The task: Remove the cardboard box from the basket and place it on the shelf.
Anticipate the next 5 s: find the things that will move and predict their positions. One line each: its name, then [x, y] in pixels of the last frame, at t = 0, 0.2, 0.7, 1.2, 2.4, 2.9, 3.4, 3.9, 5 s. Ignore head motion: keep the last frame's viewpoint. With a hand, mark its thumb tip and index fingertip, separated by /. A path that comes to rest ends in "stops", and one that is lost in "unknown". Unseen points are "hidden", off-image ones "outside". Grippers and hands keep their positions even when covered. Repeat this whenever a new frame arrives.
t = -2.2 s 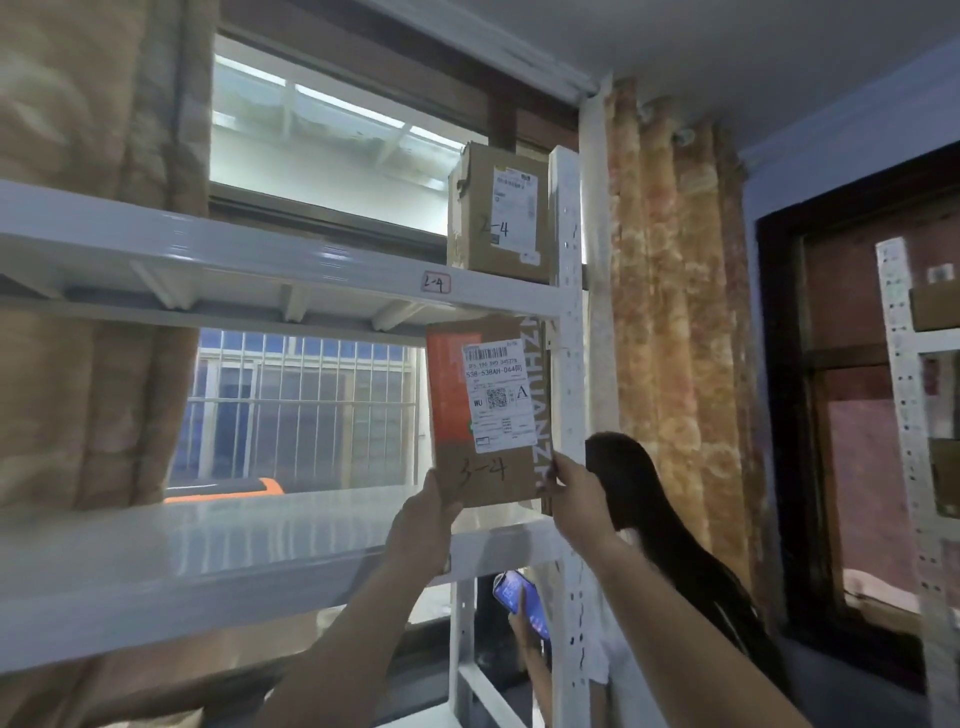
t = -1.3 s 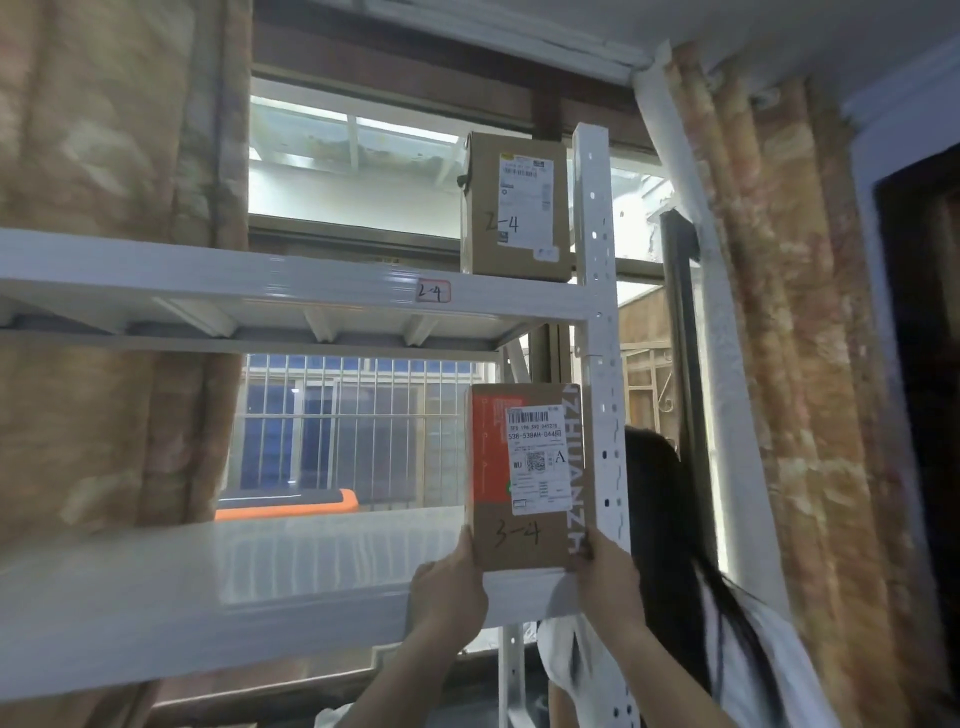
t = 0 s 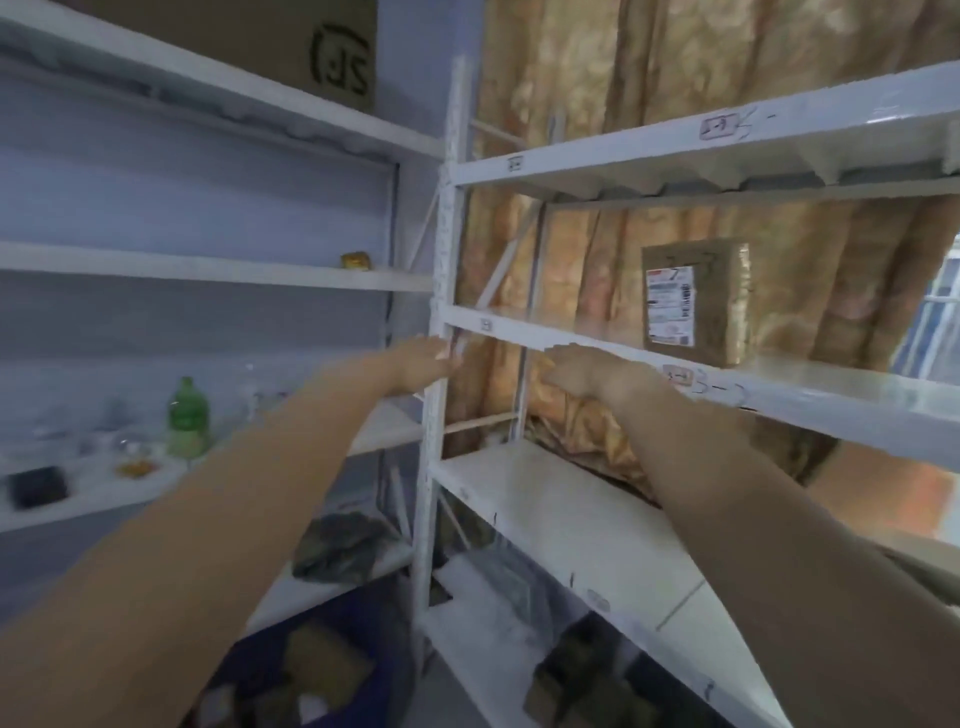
flat cardboard box with yellow sticker marked 2-3: hidden hidden outside outside outside [263, 647] [275, 598] [308, 530] [338, 219]
left hand: [462, 358]/[449, 339] [311, 352]/[302, 333] [197, 390]/[192, 377] [224, 528]/[216, 525] outside [223, 663]/[219, 690] [261, 622]/[257, 624] [304, 555]/[303, 558] [339, 255]/[348, 242]
right hand: [540, 369]/[546, 359] [398, 366]/[407, 363] [262, 394]/[280, 380] [286, 530]/[293, 524] outside [273, 647]/[285, 632] [284, 606]/[293, 599] [305, 555]/[312, 565] [406, 242]/[410, 218]

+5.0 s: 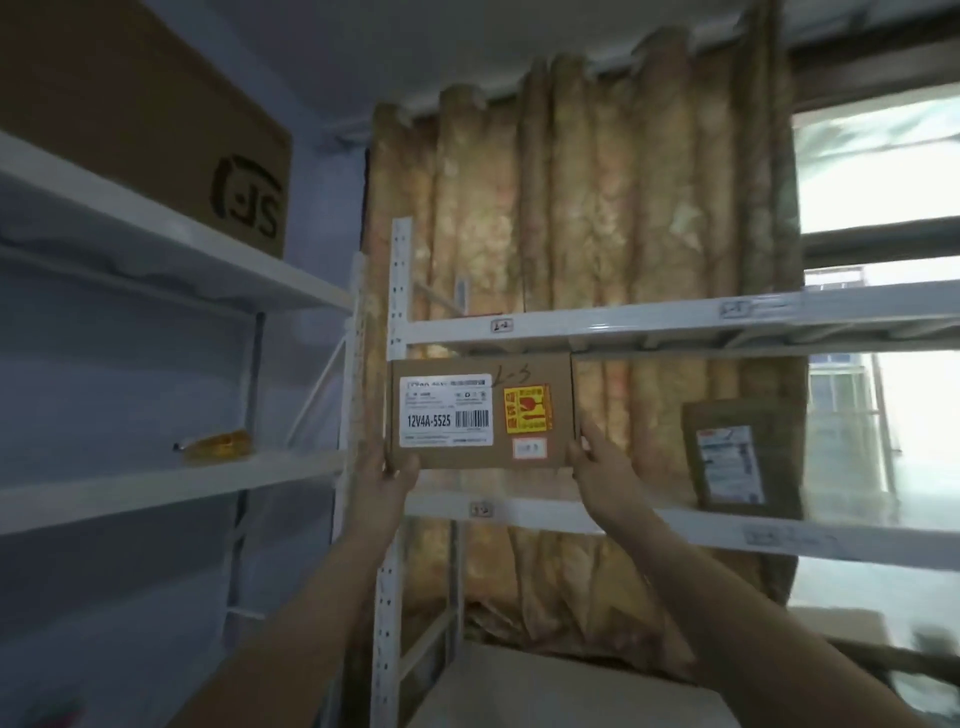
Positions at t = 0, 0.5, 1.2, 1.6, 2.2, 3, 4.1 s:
flat cardboard box with yellow sticker marked 2-3: [482, 411] [762, 333] [857, 432] [869, 428] [805, 255] [746, 264] [774, 275]
left hand: [416, 458]/[414, 434] [641, 398]/[632, 363] [753, 501]/[755, 473] [769, 481]/[739, 421] [719, 296]/[692, 260] [688, 285]/[659, 262] [617, 379]/[599, 365]
right hand: [569, 434]/[554, 399] [840, 372]/[812, 341] outside/[958, 414] outside [866, 279]/[855, 241] [770, 281]/[776, 259] [660, 365]/[655, 345]

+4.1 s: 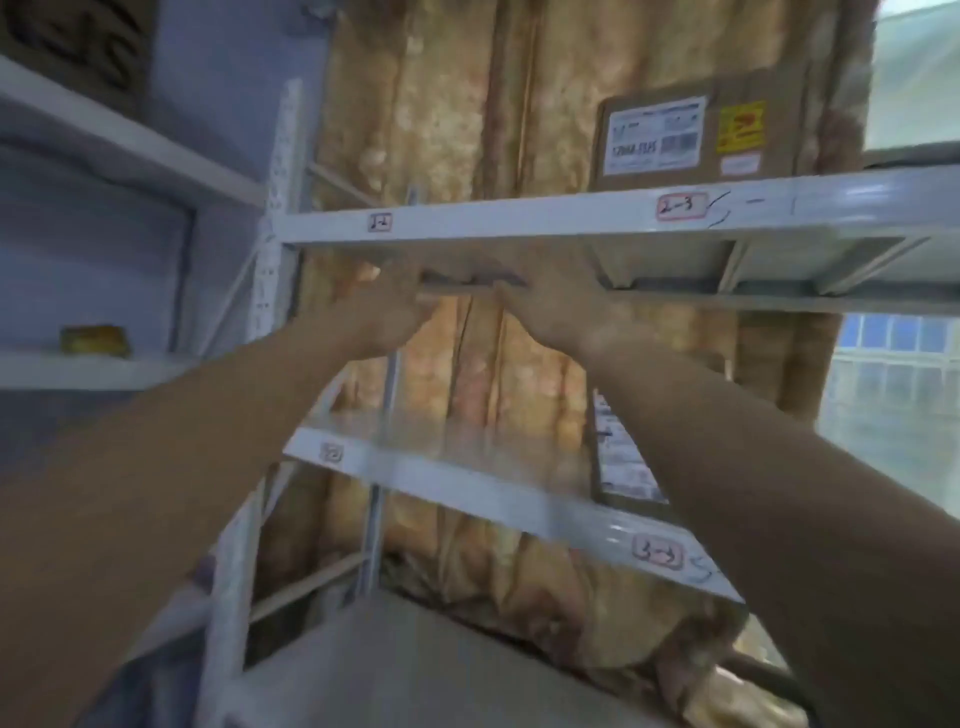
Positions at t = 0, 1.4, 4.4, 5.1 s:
left hand: [437, 300]/[432, 280] outside outside outside
right hand: [499, 283]/[515, 257] outside outside outside/[67, 443]

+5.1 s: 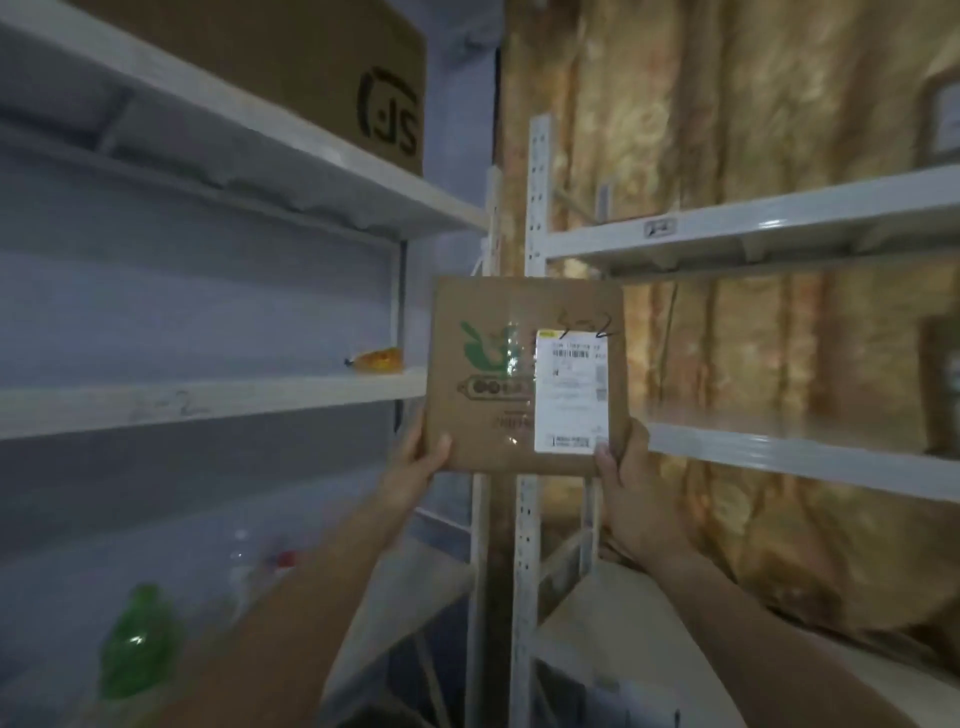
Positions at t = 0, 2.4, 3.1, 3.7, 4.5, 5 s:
cardboard box with green logo marked 3-2: [526, 375] [607, 362] stops
left hand: [450, 437]/[439, 399] [603, 322]/[581, 291] [573, 378]/[548, 347] [513, 428]/[480, 389] outside outside
right hand: [597, 441]/[606, 414] [645, 399]/[663, 379] [644, 359]/[677, 323] [572, 412]/[578, 390] outside outside

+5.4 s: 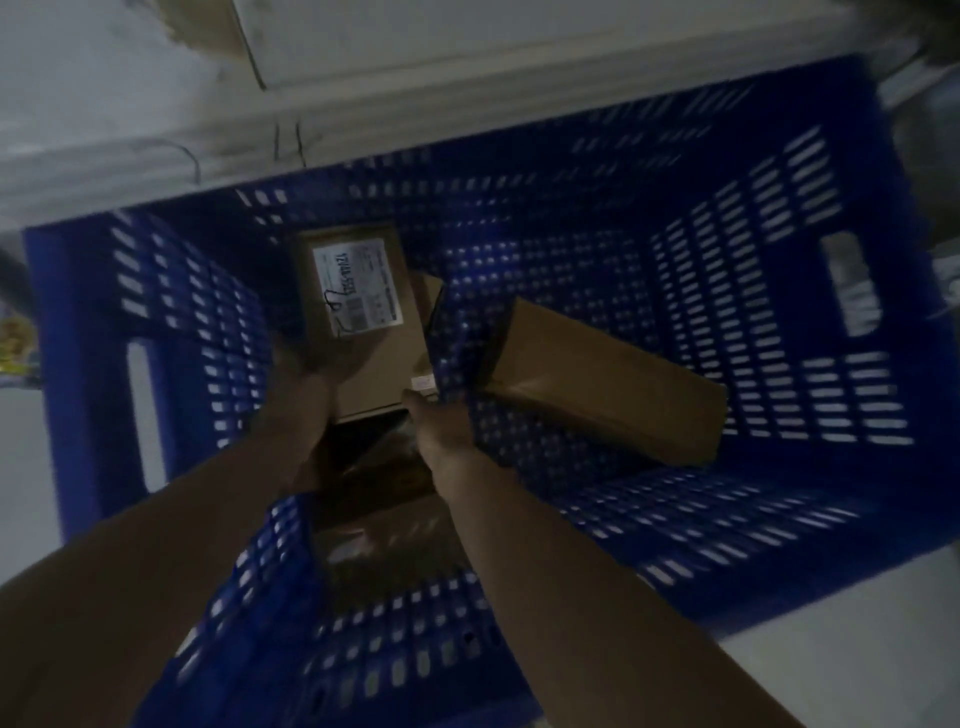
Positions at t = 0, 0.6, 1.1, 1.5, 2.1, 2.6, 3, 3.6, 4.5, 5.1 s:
flat cardboard box with white label marked 4-4: [365, 321] [408, 343] hidden hidden hidden hidden hidden hidden hidden hidden
left hand: [362, 340]/[292, 321] [350, 369]/[349, 343] unknown
right hand: [401, 394]/[435, 400] [464, 414]/[476, 394] unknown

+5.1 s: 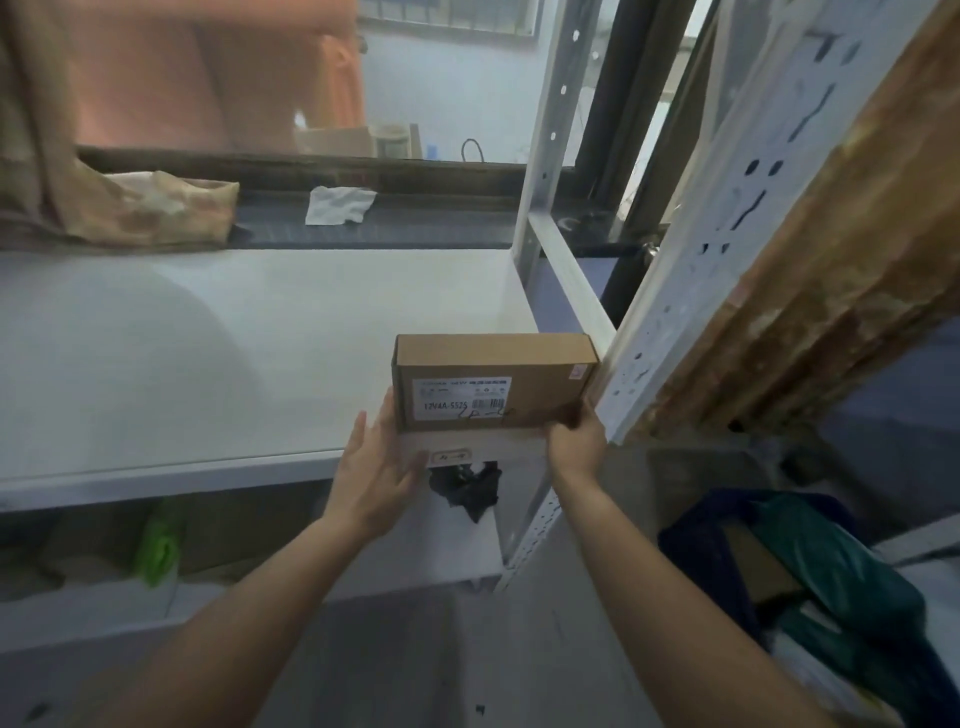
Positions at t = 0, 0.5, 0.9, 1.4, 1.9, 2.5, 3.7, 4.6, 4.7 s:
flat cardboard box with white label marked 4-4: [494, 384] [497, 388] [505, 403] [505, 403] hidden hidden hidden hidden hidden
left hand: [431, 442]/[396, 378] [438, 445]/[395, 383] [385, 489]/[338, 417] outside unknown
right hand: [555, 423]/[562, 387] [539, 400]/[566, 406] [491, 481]/[519, 426] outside unknown

